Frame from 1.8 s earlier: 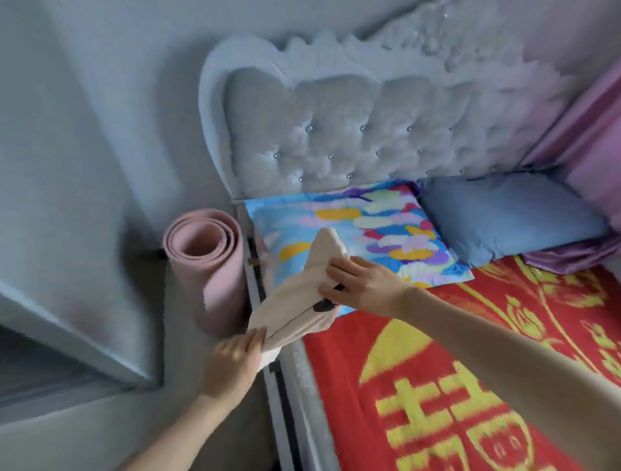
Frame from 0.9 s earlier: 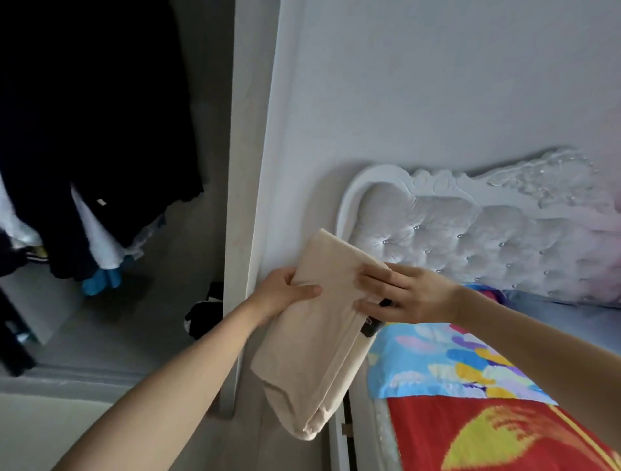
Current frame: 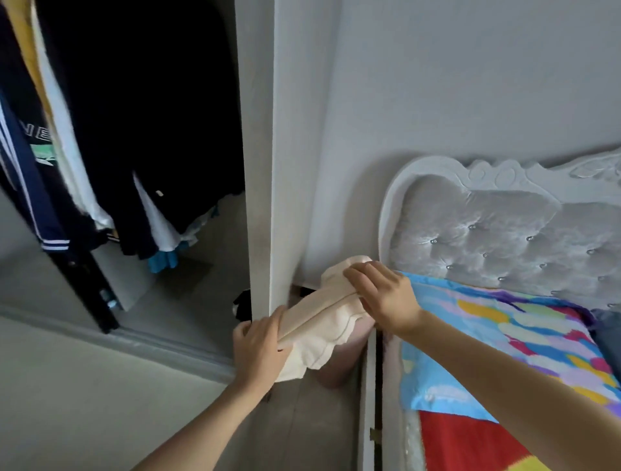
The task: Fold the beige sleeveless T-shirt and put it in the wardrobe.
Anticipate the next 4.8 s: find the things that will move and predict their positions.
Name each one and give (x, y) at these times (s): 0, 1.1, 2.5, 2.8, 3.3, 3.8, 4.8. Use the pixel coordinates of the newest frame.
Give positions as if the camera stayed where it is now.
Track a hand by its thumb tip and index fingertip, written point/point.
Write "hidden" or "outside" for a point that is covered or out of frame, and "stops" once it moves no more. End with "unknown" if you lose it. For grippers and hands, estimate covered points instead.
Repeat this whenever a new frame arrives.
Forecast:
beige sleeveless T-shirt: (318, 320) (61, 300) (243, 261) (242, 264) (242, 264) (242, 264) hidden
left hand: (283, 351)/(283, 314) (69, 306)/(70, 304) (237, 281)/(243, 263) (223, 309)/(232, 291) (206, 279)/(216, 267) (206, 278)/(225, 269) unknown
right hand: (368, 276)/(349, 274) (147, 297)/(146, 299) (273, 283)/(274, 277) (254, 320)/(260, 305) (229, 306)/(239, 291) (212, 345)/(229, 313) unknown

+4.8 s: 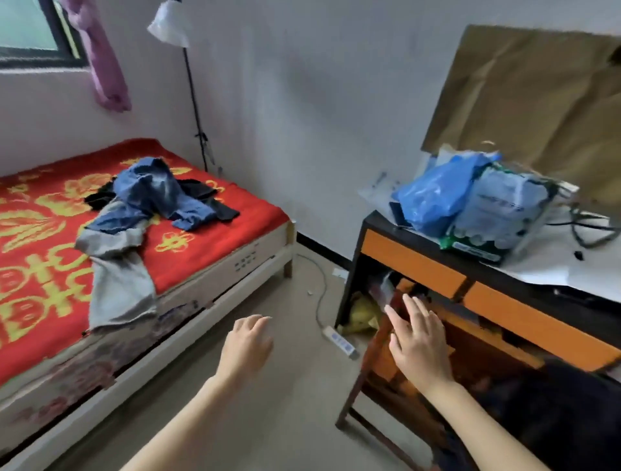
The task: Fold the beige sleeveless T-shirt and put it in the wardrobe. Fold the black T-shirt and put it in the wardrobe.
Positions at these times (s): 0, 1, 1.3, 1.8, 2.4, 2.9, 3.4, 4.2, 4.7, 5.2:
black T-shirt: (553, 418) (553, 418) (556, 433) (618, 397) (497, 326) (377, 300) (223, 317) outside outside outside
left hand: (270, 331)/(271, 308) (444, 351)/(467, 314) (447, 350)/(465, 313) (453, 348)/(465, 313) (436, 309)/(428, 277) (337, 256)/(334, 230) (170, 281)/(181, 281) outside outside outside
right hand: (402, 349)/(396, 317) (600, 406)/(587, 377) (610, 402)/(585, 383) outside/(618, 281) (540, 218)/(547, 210) (375, 193)/(383, 189) (189, 209)/(179, 203) outside outside outside

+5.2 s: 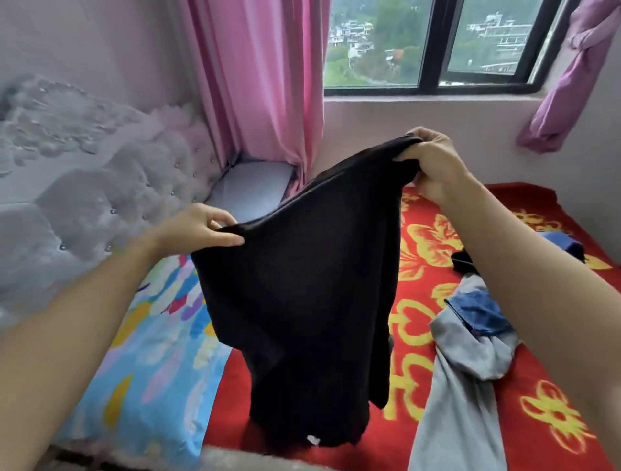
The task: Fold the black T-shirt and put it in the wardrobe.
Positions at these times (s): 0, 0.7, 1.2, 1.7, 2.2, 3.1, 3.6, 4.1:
black T-shirt: (315, 296) (317, 303) (326, 323) (311, 199) (318, 312) (319, 382) stops
left hand: (243, 240)/(241, 239) (217, 242)/(212, 233) (221, 252)/(221, 252) (186, 104)/(194, 96) (216, 303)/(220, 304) (249, 381)/(250, 369) (245, 342)/(247, 335) (253, 317)/(254, 313)
right hand: (394, 165)/(403, 147) (427, 209)/(427, 193) (435, 252)/(427, 255) (455, 113)/(453, 105) (421, 306)/(413, 297) (374, 378)/(377, 379) (356, 346)/(361, 353) (337, 334)/(340, 334)

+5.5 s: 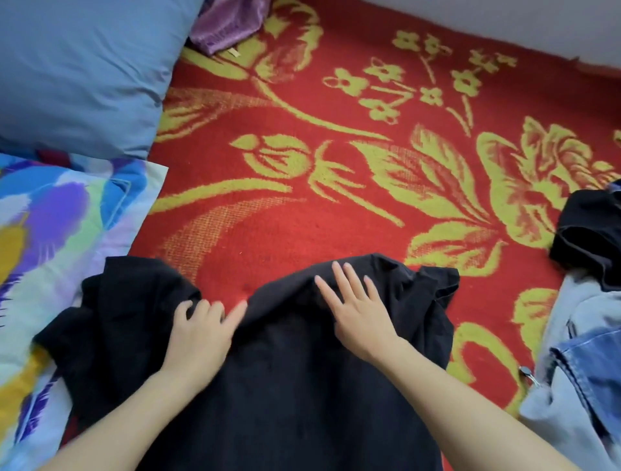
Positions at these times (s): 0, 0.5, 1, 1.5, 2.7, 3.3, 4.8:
black T-shirt: (286, 393) (273, 470) (272, 469) (265, 399) (276, 405) (283, 402) (259, 451)
left hand: (217, 333)/(232, 300) (237, 427)/(242, 394) (192, 452)/(192, 398) (202, 266)/(177, 216) (271, 384)/(275, 317) (279, 381)/(277, 317) (64, 410)/(41, 402)
right hand: (344, 310)/(320, 267) (399, 423)/(378, 378) (417, 410)/(412, 395) (387, 271)/(406, 239) (509, 357)/(504, 350) (466, 284)/(464, 275) (276, 405)/(277, 355)

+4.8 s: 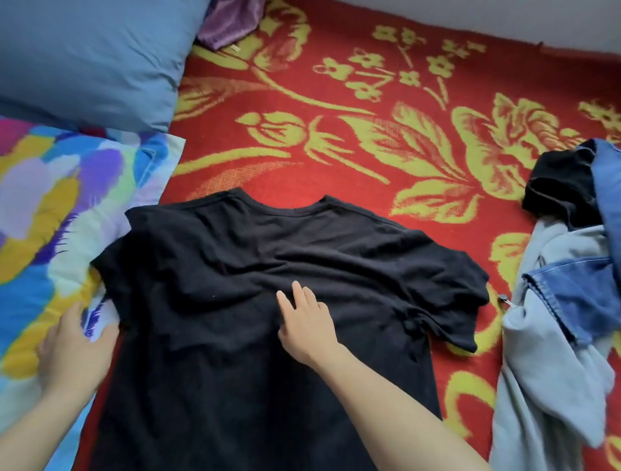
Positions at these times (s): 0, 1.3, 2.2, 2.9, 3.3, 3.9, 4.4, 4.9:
black T-shirt: (272, 359) (269, 355) (283, 362) (275, 370) (272, 367) (281, 365) (280, 373) (290, 374)
left hand: (112, 321)/(91, 320) (16, 297)/(23, 293) (238, 326)/(236, 289) (135, 345)/(127, 344) (220, 418)/(226, 361) (280, 399)/(273, 359) (281, 392)/(269, 361) (296, 280)/(271, 278)
right hand: (284, 323)/(283, 286) (243, 338)/(251, 303) (244, 340)/(258, 309) (265, 312)/(263, 317) (375, 318)/(399, 307) (462, 311)/(468, 311) (376, 369)/(383, 321) (428, 358)/(424, 321)

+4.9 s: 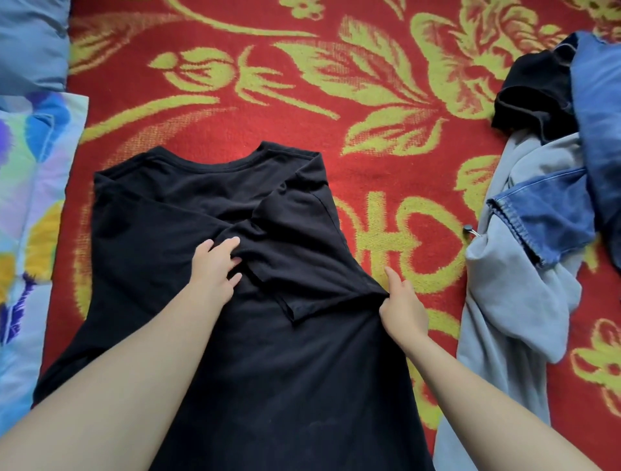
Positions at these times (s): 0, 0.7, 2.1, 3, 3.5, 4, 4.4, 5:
black T-shirt: (252, 335) (237, 323) (226, 297) (221, 289) (195, 345) (225, 397) (225, 401) (219, 389)
left hand: (241, 240)/(219, 242) (215, 247)/(222, 239) (112, 200)/(103, 157) (114, 182)/(107, 176) (37, 272)/(19, 253) (104, 413)/(133, 376) (126, 366)/(152, 342) (81, 253)/(93, 243)
right hand: (392, 301)/(388, 264) (316, 313)/(305, 308) (313, 176)/(308, 136) (316, 173)/(313, 168) (346, 250)/(351, 242) (349, 351)/(349, 348) (327, 311)/(321, 305) (343, 232)/(351, 228)

